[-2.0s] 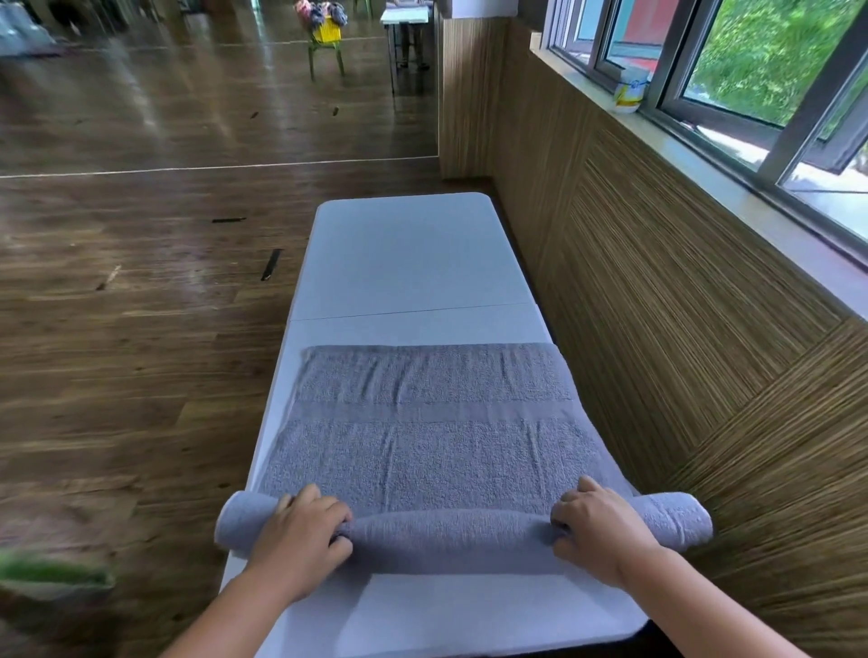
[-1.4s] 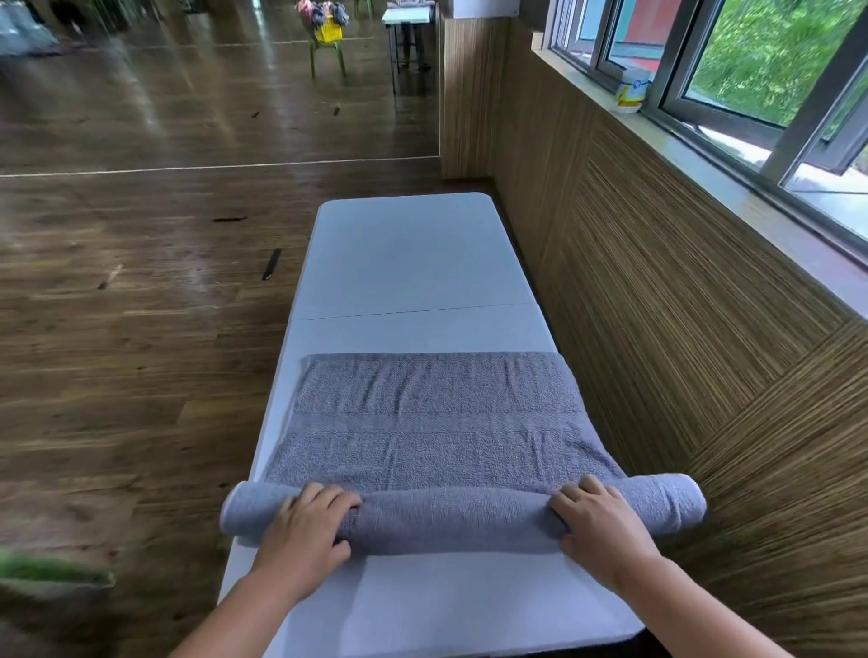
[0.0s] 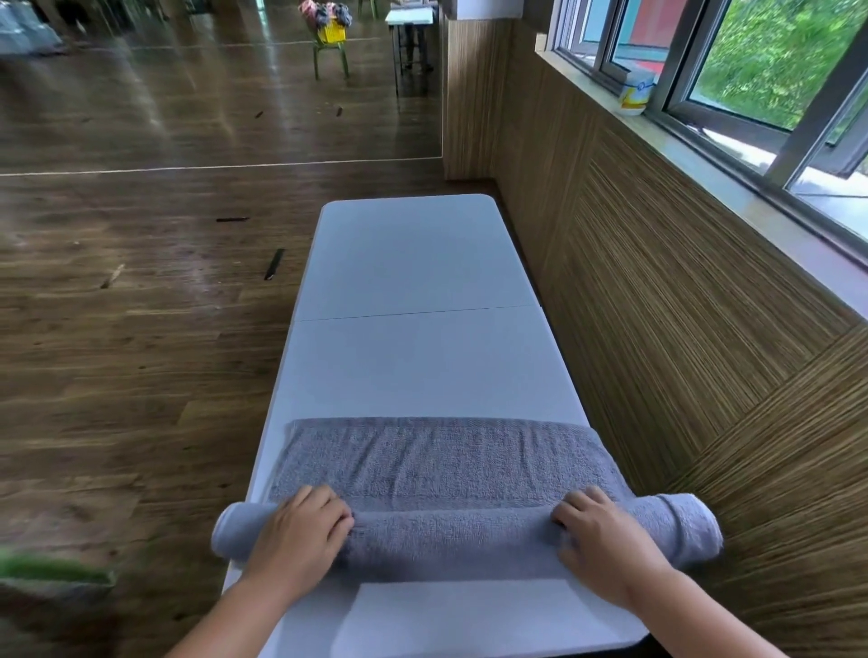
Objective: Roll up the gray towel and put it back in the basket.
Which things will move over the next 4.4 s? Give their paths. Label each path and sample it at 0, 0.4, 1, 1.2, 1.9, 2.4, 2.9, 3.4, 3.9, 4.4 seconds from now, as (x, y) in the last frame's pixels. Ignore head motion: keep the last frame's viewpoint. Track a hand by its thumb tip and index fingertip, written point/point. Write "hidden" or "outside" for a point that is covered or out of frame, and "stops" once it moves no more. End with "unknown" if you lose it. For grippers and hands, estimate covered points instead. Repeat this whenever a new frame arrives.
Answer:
gray towel: (454, 507) (459, 526) (462, 503) (462, 511) (463, 510) (460, 515) (468, 488) (445, 414) (458, 469) (472, 493)
left hand: (352, 525)/(344, 527) (350, 556)/(347, 539) (374, 569)/(358, 517) (351, 564)/(353, 530) (391, 574)/(363, 513) (424, 577)/(442, 507) (354, 502)/(342, 446) (429, 489)/(389, 482) (478, 508)/(470, 509) (427, 546)/(431, 439)
right hand: (569, 551)/(565, 542) (561, 566)/(566, 553) (558, 572)/(554, 527) (572, 571)/(565, 542) (551, 562)/(544, 496) (523, 535)/(491, 494) (612, 516)/(596, 458) (495, 512)/(517, 465) (488, 537)/(475, 449) (530, 533)/(507, 442)

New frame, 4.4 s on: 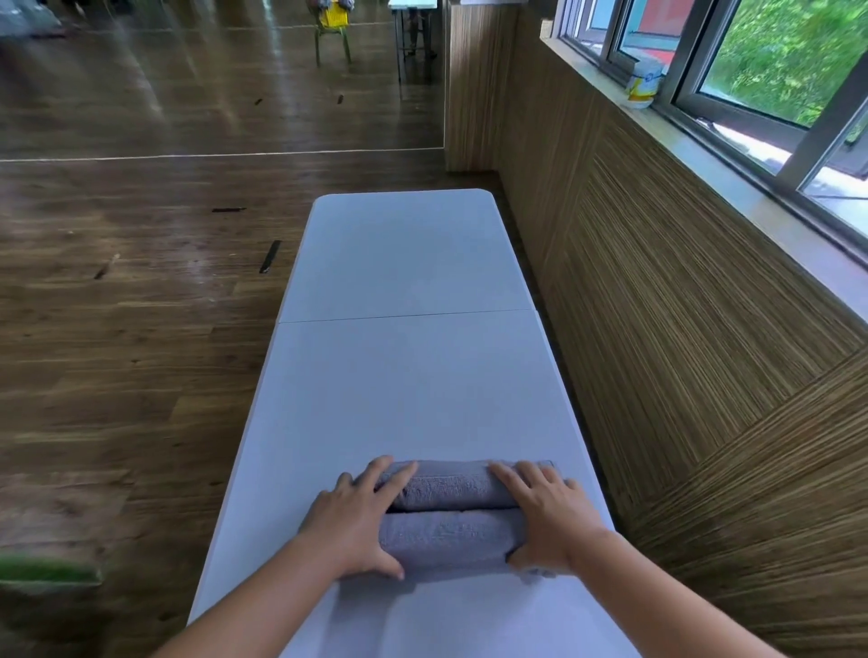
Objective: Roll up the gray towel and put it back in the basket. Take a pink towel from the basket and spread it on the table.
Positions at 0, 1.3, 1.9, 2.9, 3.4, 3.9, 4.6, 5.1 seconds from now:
gray towel: (454, 516) outside outside outside outside outside outside outside
left hand: (405, 572)/(413, 456) outside outside outside outside outside outside outside
right hand: (514, 560)/(493, 460) outside outside outside outside outside outside outside

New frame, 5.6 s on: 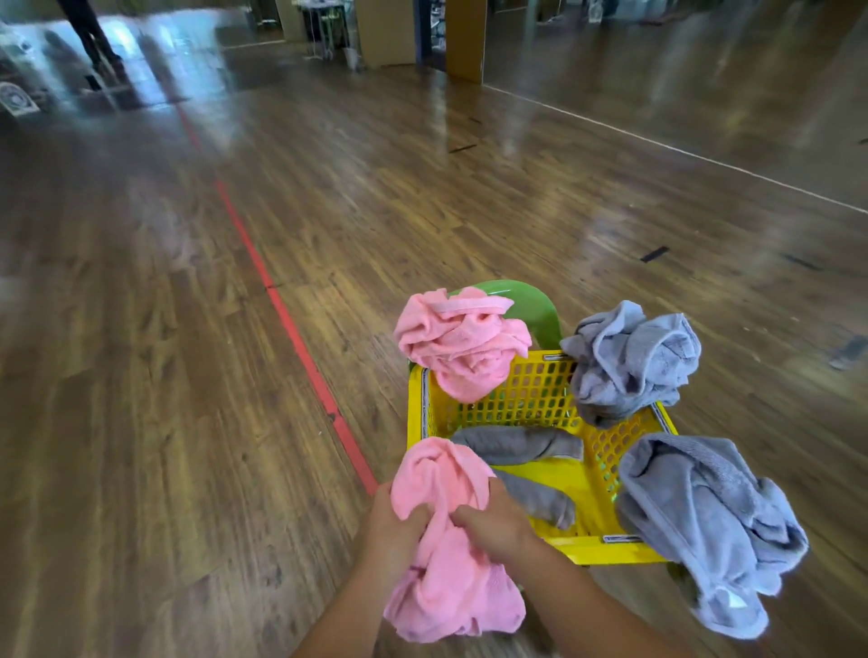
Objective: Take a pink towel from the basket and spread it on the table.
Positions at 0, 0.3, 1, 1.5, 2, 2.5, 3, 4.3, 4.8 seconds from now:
pink towel: (448, 545) (476, 502) hidden hidden hidden hidden hidden hidden hidden
left hand: (428, 516)/(430, 489) (470, 462)/(457, 437) unknown
right hand: (453, 514)/(477, 483) (499, 485)/(505, 448) unknown

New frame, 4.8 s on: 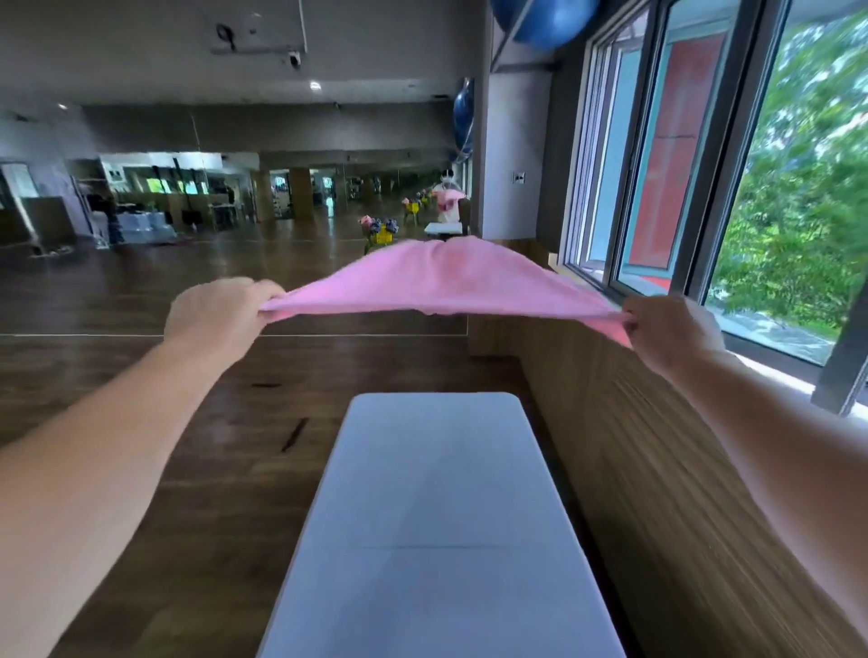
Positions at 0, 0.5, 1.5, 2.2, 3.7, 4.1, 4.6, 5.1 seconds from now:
pink towel: (445, 279) (451, 467) outside outside (450, 615) (450, 615) (451, 609) (445, 651)
left hand: (270, 312)/(288, 302) (223, 545)/(237, 535) outside outside outside (340, 620)/(328, 577) (333, 633)/(309, 591) outside
right hand: (630, 320)/(630, 327) (663, 529)/(642, 537) outside outside outside outside/(553, 617) outside/(596, 641) outside

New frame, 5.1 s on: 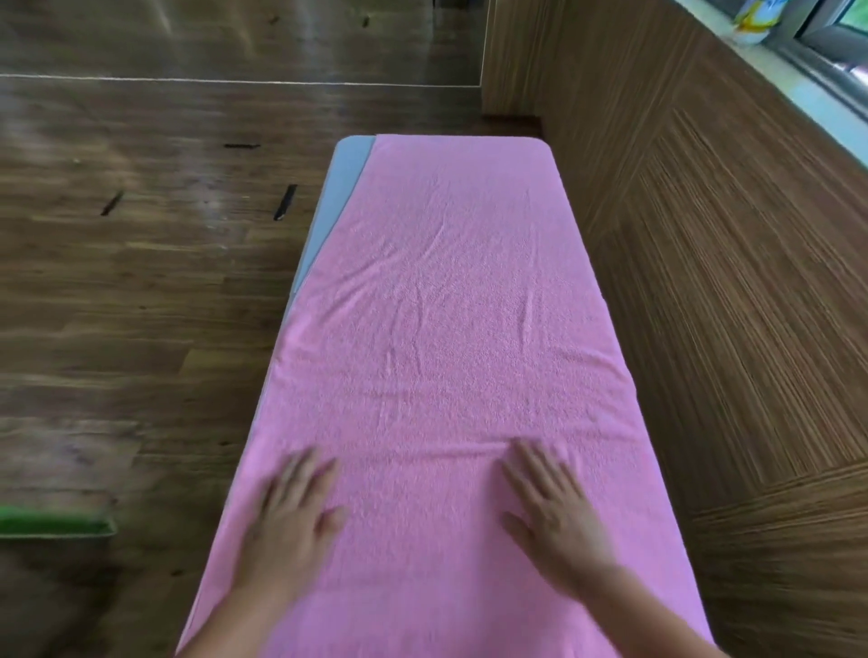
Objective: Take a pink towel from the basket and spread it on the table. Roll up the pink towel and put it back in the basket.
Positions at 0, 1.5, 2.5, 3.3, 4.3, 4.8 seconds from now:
pink towel: (453, 380) (475, 478) (453, 452) (456, 428) (458, 436) (459, 410)
left hand: (341, 508)/(332, 471) outside outside outside/(256, 636) outside (215, 588)/(226, 551)
right hand: (506, 516)/(507, 464) outside outside outside outside (702, 604)/(679, 582)

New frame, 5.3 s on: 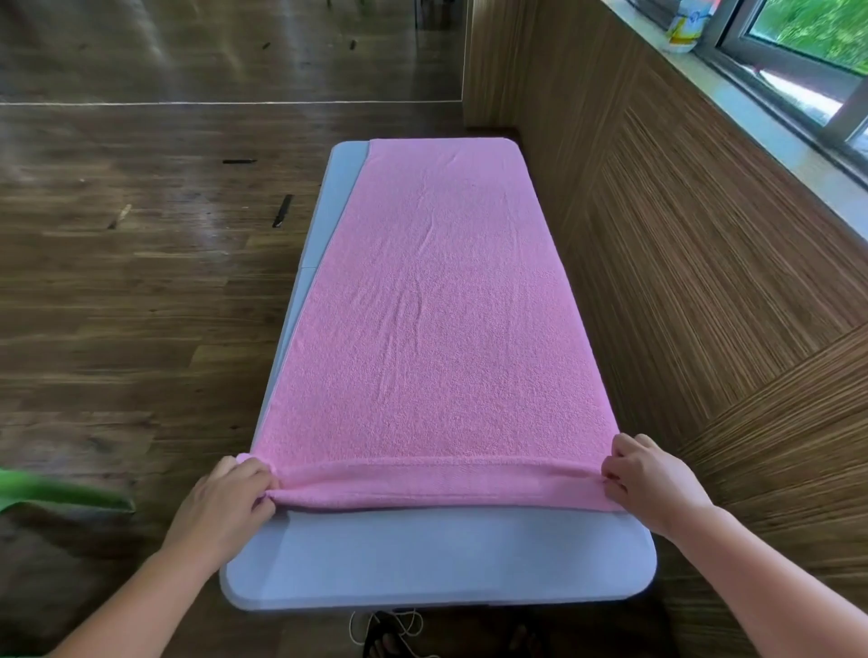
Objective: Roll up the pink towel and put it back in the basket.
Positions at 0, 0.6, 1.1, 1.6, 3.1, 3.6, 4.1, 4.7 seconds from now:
left hand: (269, 497)/(278, 493) (265, 494)/(260, 516) (301, 506)/(319, 478) (275, 483)/(266, 501) (283, 471)/(283, 493) (290, 477)/(304, 450) (284, 456)/(281, 472) (284, 473)/(299, 455)
right hand: (603, 482)/(609, 485) (582, 489)/(577, 489) (588, 521)/(562, 471) (570, 466)/(568, 473) (581, 468)/(589, 486) (586, 490)/(570, 452) (576, 450)/(569, 460) (578, 478)/(563, 458)

